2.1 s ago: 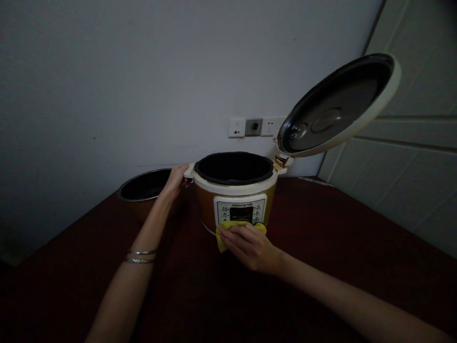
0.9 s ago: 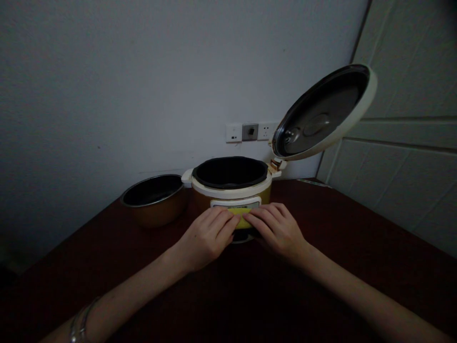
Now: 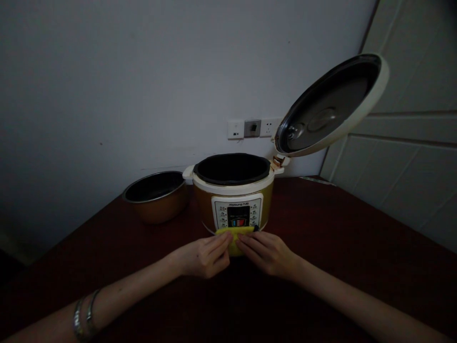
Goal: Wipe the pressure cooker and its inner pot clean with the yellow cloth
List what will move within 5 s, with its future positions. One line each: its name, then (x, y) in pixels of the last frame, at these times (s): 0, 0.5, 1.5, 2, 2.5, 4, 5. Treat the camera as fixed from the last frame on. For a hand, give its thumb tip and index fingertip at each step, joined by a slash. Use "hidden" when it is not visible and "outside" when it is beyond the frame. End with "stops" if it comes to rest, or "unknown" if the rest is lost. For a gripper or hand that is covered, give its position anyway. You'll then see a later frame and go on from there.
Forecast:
yellow and dark grey cloth: (235, 239) (246, 201) (240, 249) (217, 217) (225, 247) (266, 218) (276, 213)
left hand: (227, 257)/(226, 253) (235, 219)/(237, 217) (229, 266)/(229, 263) (205, 232)/(210, 229) (215, 262)/(216, 260) (212, 185)/(216, 190) (247, 205)/(257, 199)
right hand: (248, 251)/(239, 245) (263, 212)/(252, 208) (251, 258)/(245, 256) (230, 229)/(222, 223) (235, 258)/(228, 254) (279, 226)/(264, 215) (288, 223)/(276, 208)

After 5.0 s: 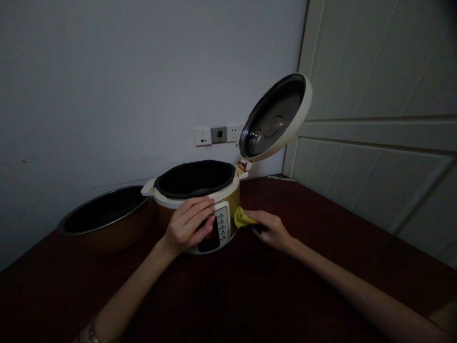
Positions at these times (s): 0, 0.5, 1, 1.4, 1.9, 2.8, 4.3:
yellow and dark grey cloth: (244, 218) (247, 206) (242, 194) (238, 224) (240, 224) (246, 218) (216, 284)
left hand: (212, 218)/(219, 211) (211, 219)/(218, 213) (208, 221)/(217, 216) (208, 221)/(217, 217) (208, 222)/(216, 217) (208, 222)/(217, 218) (211, 283)/(208, 253)
right hand: (256, 227)/(244, 214) (245, 212)/(241, 198) (245, 208)/(240, 184) (246, 242)/(236, 216) (247, 240)/(235, 215) (245, 221)/(237, 210) (221, 280)/(208, 255)

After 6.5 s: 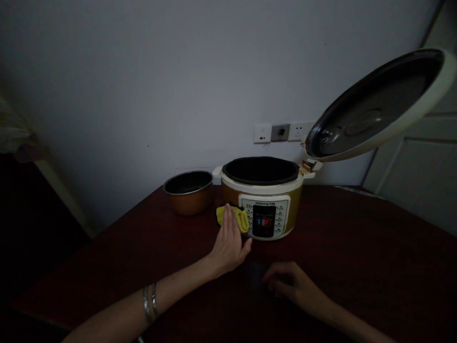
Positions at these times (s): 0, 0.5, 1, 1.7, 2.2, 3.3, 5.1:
yellow and dark grey cloth: (233, 218) (242, 192) (243, 205) (243, 242) (275, 273) (275, 250) (296, 242)
left hand: (249, 238)/(236, 212) (256, 216)/(263, 189) (252, 233)/(265, 216) (247, 272)/(260, 265) (280, 259)/(275, 255) (259, 244)/(264, 248) (281, 242)/(287, 245)
right hand: (272, 285)/(265, 287) (274, 286)/(265, 287) (275, 287)/(265, 287) (271, 272)/(263, 259) (281, 271)/(273, 266) (277, 240)/(281, 248) (315, 235)/(318, 237)

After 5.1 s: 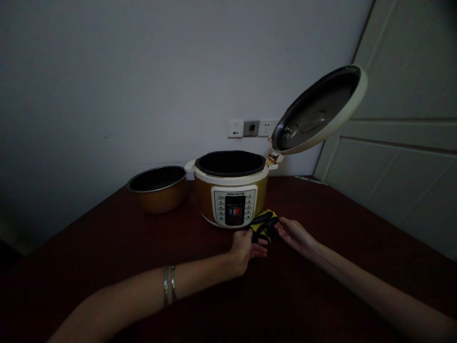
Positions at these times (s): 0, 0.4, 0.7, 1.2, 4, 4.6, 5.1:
yellow and dark grey cloth: (263, 227) (269, 212) (269, 194) (266, 193) (277, 166) (263, 149) (262, 149)
left hand: (250, 228)/(255, 231) (270, 227)/(272, 222) (280, 254)/(285, 242) (283, 217)/(298, 218) (192, 158)/(197, 162) stops
right hand: (277, 219)/(279, 221) (273, 199)/(270, 206) (266, 192)/(270, 189) (267, 200)/(266, 197) (277, 173)/(274, 161) (272, 151)/(262, 145) (254, 148)/(255, 147)

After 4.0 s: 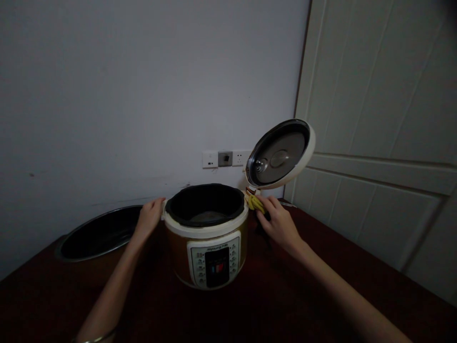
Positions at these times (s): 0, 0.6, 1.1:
yellow and dark grey cloth: (257, 205) (243, 192) (240, 184)
right hand: (259, 213)/(253, 200) (252, 195)/(242, 187) (232, 183)/(233, 182)

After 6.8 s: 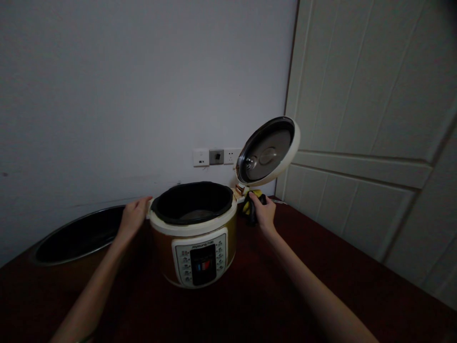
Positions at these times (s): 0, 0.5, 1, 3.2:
yellow and dark grey cloth: (251, 205) (254, 212) (252, 234) (270, 281)
right hand: (251, 193)/(253, 198) (253, 198)/(255, 203) (248, 233)/(249, 225) (272, 155)/(266, 158)

